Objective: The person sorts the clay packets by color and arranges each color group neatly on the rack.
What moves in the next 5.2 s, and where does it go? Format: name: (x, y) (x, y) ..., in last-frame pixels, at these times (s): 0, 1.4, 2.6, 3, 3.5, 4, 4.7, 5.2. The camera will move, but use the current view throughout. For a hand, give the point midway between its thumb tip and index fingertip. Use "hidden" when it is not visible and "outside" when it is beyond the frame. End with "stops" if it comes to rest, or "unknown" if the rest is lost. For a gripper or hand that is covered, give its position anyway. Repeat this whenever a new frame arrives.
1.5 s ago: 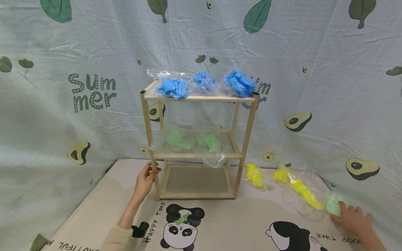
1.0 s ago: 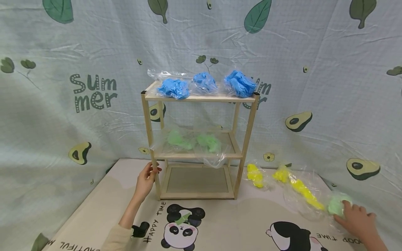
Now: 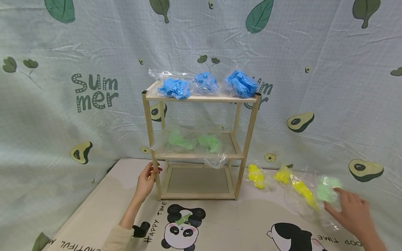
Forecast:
green clay packet: (329, 190) (266, 171) (230, 133) (230, 126) (227, 128) (228, 128) (226, 135) (225, 136)
right hand: (326, 197) (268, 182) (229, 139) (226, 133) (227, 129) (224, 130) (219, 142) (217, 147)

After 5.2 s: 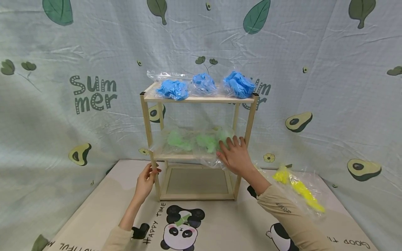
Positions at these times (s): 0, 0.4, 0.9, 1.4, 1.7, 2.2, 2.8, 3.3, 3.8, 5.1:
right hand: (215, 147) (216, 149) (218, 154) (231, 168) (244, 175) (258, 178) (269, 181) (270, 182) (275, 182) (300, 205)

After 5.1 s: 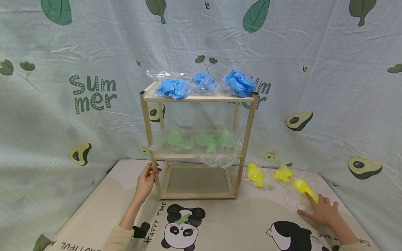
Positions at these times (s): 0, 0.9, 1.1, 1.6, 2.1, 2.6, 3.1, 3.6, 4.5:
long yellow clay packet: (308, 195) (300, 198) (299, 199) (299, 200) (295, 202) (282, 206) (265, 208) (246, 211) (215, 198)
right hand: (300, 204) (297, 204) (295, 206) (292, 209) (291, 207) (281, 209) (265, 212) (248, 216) (215, 199)

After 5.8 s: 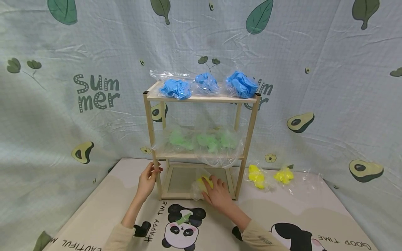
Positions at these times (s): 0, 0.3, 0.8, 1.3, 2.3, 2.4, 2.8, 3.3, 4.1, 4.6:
long yellow clay packet: (206, 186) (205, 187) (208, 189) (208, 188) (196, 179) (195, 179) (194, 179) (195, 180) (186, 179) (185, 179)
right hand: (199, 185) (200, 195) (206, 208) (207, 198) (187, 189) (185, 190) (189, 191) (194, 195) (183, 194) (186, 192)

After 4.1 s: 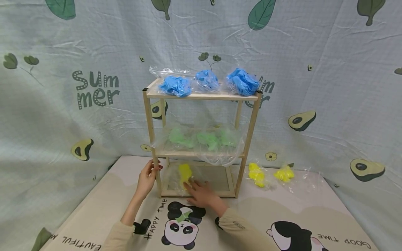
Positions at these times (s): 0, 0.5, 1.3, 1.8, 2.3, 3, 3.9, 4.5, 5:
yellow clay packet: (256, 175) (256, 175) (256, 175) (256, 175) (256, 175) (256, 173) (255, 178) (256, 189) (260, 196)
right hand: (183, 191) (186, 190) (234, 195) (261, 190) (261, 176) (253, 175) (252, 184) (255, 194) (260, 202)

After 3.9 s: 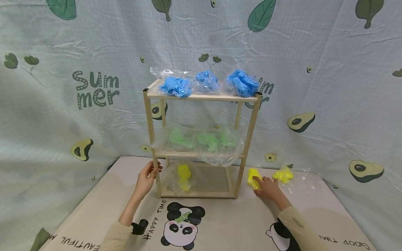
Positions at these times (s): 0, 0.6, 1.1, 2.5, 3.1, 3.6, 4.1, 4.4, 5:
yellow clay packet: (254, 178) (256, 190) (260, 197) (218, 191) (207, 175) (204, 170) (203, 172) (203, 174) (203, 176)
right hand: (251, 185) (254, 195) (259, 202) (219, 198) (207, 180) (203, 173) (201, 175) (200, 178) (205, 183)

